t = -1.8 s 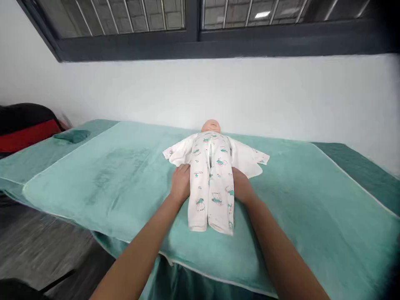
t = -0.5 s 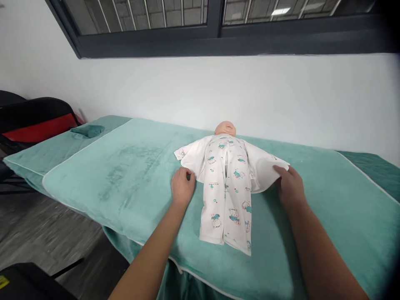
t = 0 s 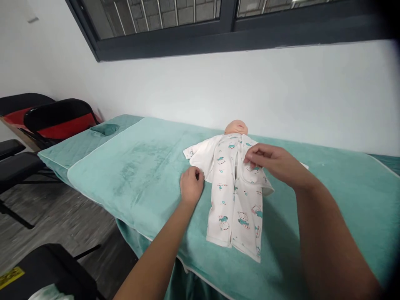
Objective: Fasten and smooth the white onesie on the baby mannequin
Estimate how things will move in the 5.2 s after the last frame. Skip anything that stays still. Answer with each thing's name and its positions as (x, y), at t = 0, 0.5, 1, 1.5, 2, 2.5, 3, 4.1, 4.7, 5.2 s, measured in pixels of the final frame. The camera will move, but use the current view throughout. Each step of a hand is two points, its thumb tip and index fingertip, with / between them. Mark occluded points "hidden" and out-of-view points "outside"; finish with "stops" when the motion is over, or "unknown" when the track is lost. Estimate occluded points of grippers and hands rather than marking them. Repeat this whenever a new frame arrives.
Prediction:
left hand: (200, 173)/(200, 174) (199, 171)/(198, 169) (199, 157)/(198, 154) (246, 172)/(253, 171) (217, 173)/(216, 180) (232, 134)/(234, 131) (236, 131)/(237, 137) (237, 129)/(237, 130) (239, 130)/(239, 129) (241, 130)/(238, 127)
right hand: (248, 156)/(247, 162) (247, 154)/(245, 148) (240, 157)/(241, 144) (244, 155)/(243, 143) (244, 155)/(242, 144) (246, 151)/(245, 142) (246, 140)/(246, 139) (244, 127)/(242, 131) (242, 131)/(239, 132) (238, 136)/(239, 132)

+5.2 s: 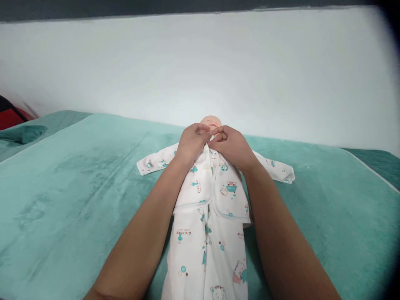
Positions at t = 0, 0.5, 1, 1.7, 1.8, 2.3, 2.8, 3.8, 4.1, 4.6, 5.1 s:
left hand: (214, 134)/(210, 130) (207, 138)/(209, 132) (201, 153)/(206, 150) (207, 152)/(206, 152) (208, 151)/(207, 152) (205, 153)/(207, 154) (205, 154)/(206, 159) (210, 161)/(210, 159) (205, 162)/(208, 159) (205, 159)/(205, 153) (205, 159)/(207, 158)
right hand: (210, 144)/(211, 137) (213, 141)/(212, 133) (205, 162)/(213, 159) (215, 152)/(215, 152) (215, 151)/(214, 152) (215, 155)/(214, 155) (211, 160)/(213, 155) stops

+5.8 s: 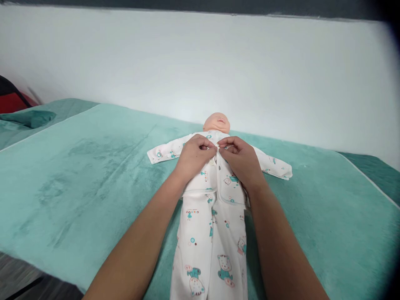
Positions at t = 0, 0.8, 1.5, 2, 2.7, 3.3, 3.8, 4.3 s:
left hand: (215, 149)/(216, 151) (215, 145)/(216, 146) (218, 163)/(216, 165) (219, 162)/(217, 164) (217, 164)/(216, 165) (223, 168)/(219, 165) (220, 166)/(217, 162) (216, 165)/(219, 160)
right hand: (222, 150)/(220, 146) (221, 150)/(221, 145) (218, 178)/(228, 182) (225, 160)/(231, 173) (220, 165)/(222, 173) (216, 173)/(220, 169) (220, 167)/(221, 166) (221, 167)/(221, 164)

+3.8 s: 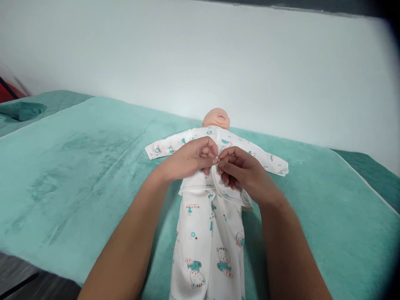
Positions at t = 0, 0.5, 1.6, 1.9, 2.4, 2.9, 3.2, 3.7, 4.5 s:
left hand: (220, 161)/(217, 158) (216, 160)/(219, 155) (205, 184)/(205, 186) (198, 193)/(193, 195) (219, 175)/(214, 186) (203, 153)/(189, 165) (206, 158)/(192, 172) (167, 150)/(170, 141) (155, 147)/(159, 139)
right hand: (220, 162)/(221, 162) (221, 162)/(221, 160) (230, 154)/(231, 155) (230, 153)/(231, 155) (245, 147)/(244, 144) (226, 151)/(225, 140) (226, 150)/(227, 139) (226, 150)/(227, 139) (244, 152)/(244, 144)

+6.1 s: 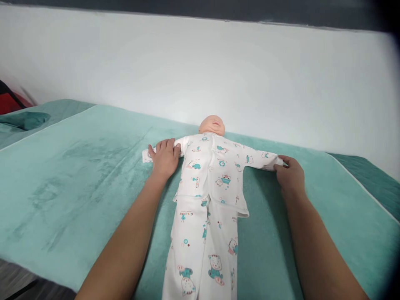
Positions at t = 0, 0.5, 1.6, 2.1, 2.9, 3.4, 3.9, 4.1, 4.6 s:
white printed baby onesie: (208, 199) (208, 199) (210, 207) (210, 207) (210, 206) (210, 213) (209, 215) (209, 211) (209, 212)
left hand: (177, 145)/(177, 140) (175, 145)/(175, 142) (169, 197)/(172, 179) (161, 284)/(173, 259) (181, 292)/(185, 263) outside/(184, 279) outside outside outside
right hand: (275, 165)/(278, 157) (239, 160)/(239, 150) (241, 220)/(244, 197) outside/(235, 287) outside/(234, 271) outside outside outside outside/(241, 296)

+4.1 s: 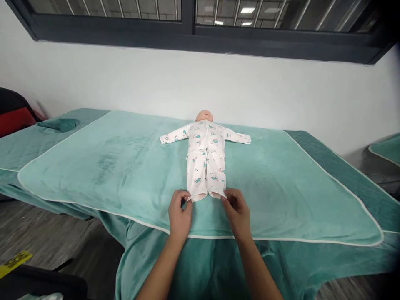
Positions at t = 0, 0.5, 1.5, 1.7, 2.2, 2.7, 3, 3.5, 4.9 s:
left hand: (188, 199)/(191, 198) (203, 196)/(204, 187) (207, 196)/(210, 193) (205, 195)/(210, 190) (204, 196)/(209, 192) (202, 196)/(208, 191) (201, 196)/(206, 189) (183, 172)/(182, 165) (186, 158)/(185, 157)
right hand: (224, 197)/(225, 194) (222, 195)/(226, 189) (223, 199)/(223, 193) (222, 199)/(223, 195) (221, 199)/(222, 197) (220, 198)/(222, 199) (224, 198)/(225, 195) (224, 161)/(224, 156) (209, 145)/(203, 143)

